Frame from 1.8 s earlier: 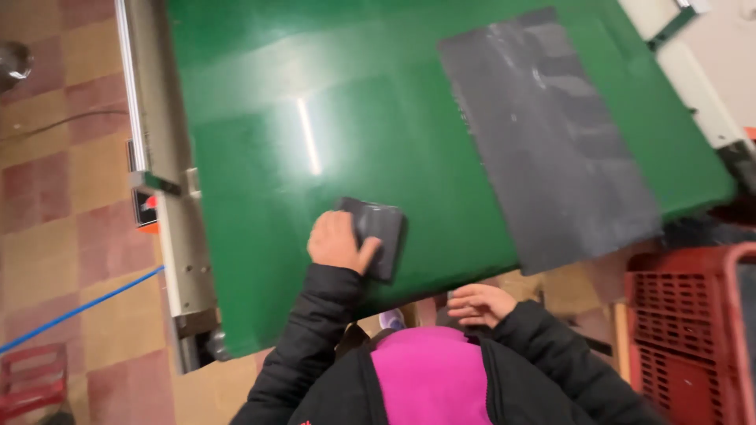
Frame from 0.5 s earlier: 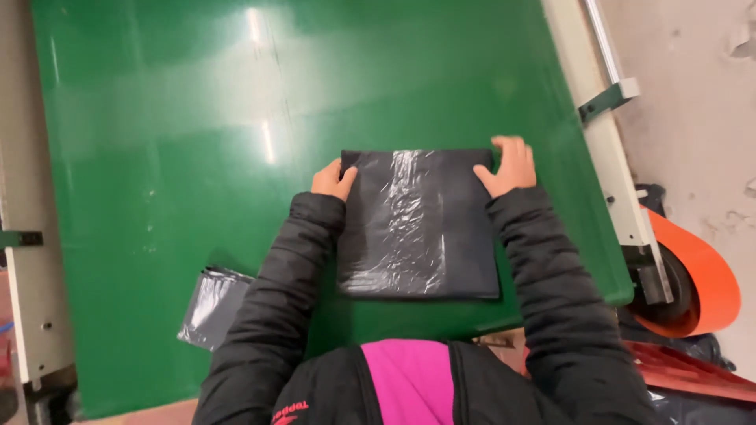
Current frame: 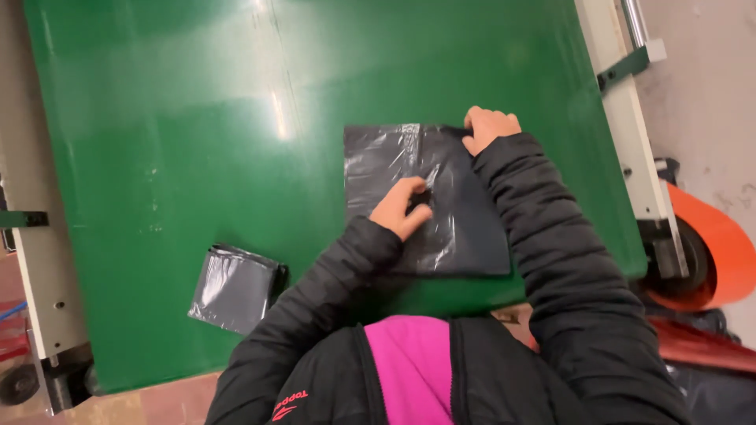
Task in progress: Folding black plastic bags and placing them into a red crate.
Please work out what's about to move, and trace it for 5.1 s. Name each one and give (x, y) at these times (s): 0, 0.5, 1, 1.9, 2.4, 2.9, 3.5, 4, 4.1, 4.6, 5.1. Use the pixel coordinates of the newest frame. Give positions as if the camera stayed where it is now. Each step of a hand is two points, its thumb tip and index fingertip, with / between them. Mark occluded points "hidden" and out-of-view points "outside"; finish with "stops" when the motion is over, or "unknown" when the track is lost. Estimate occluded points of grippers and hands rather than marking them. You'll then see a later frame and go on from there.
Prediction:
black plastic bag: (236, 289) (236, 289) (236, 289) (236, 289) (243, 289) (248, 294) outside outside outside hidden hidden
black plastic bag: (428, 198) (420, 256) (424, 278) (457, 273) (213, 310) (231, 319) outside outside outside hidden hidden
left hand: (429, 204)/(421, 184) (336, 236)/(345, 216) (388, 308)/(391, 299) (448, 254)/(431, 245) (198, 288)/(181, 287) (231, 278)/(216, 273) outside outside/(546, 424) outside/(542, 418) (443, 384)/(421, 375) (249, 385)/(216, 354)
right hand: (466, 143)/(472, 129) (475, 280)/(467, 271) (395, 307)/(391, 286) (481, 278)/(489, 278) (253, 303)/(260, 280) (246, 323)/(261, 273) outside outside outside outside (274, 385)/(260, 362)

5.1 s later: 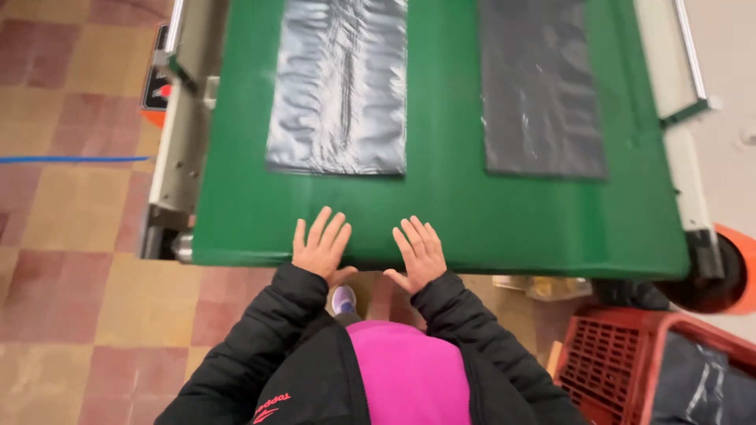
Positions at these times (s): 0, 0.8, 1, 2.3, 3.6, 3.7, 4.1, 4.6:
black plastic bag: (340, 80) (326, 156) (334, 146) (327, 173) (377, 194) (378, 194) (371, 185) (371, 185)
black plastic bag: (540, 83) (540, 83) (540, 83) (540, 83) (540, 83) (540, 83) (611, 140) (596, 159)
left hand: (352, 269)/(346, 225) (265, 137)/(272, 138) (275, 132)/(273, 137) (254, 152)/(276, 159) (350, 179)/(336, 175) (351, 183)/(336, 167) (506, 258)/(529, 249) (527, 242)/(541, 240)
right hand: (385, 268)/(398, 231) (395, 153)/(396, 146) (381, 99)/(385, 91) (369, 191)/(362, 187) (403, 218)/(392, 213) (418, 251)/(405, 244) (509, 295)/(516, 275) (614, 270)/(611, 257)

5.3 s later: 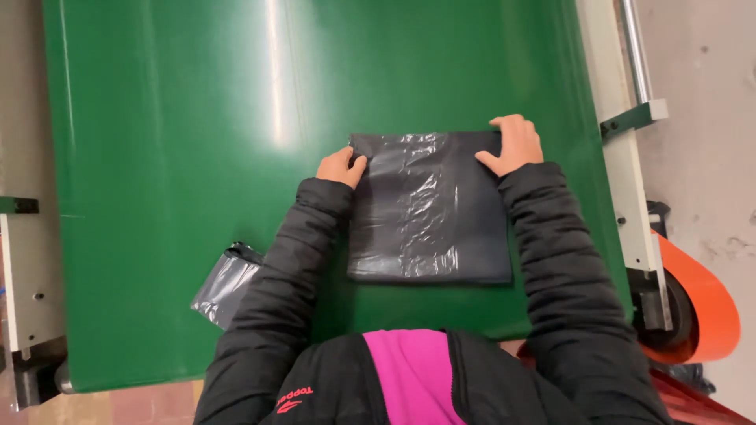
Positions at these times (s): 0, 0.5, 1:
black plastic bag: (429, 208) (427, 207) (421, 242)
left hand: (365, 157)/(350, 164) (417, 206)/(413, 193) (331, 210)/(360, 212)
right hand: (480, 155)/(497, 125) (467, 153)/(473, 147) (465, 289)/(462, 287)

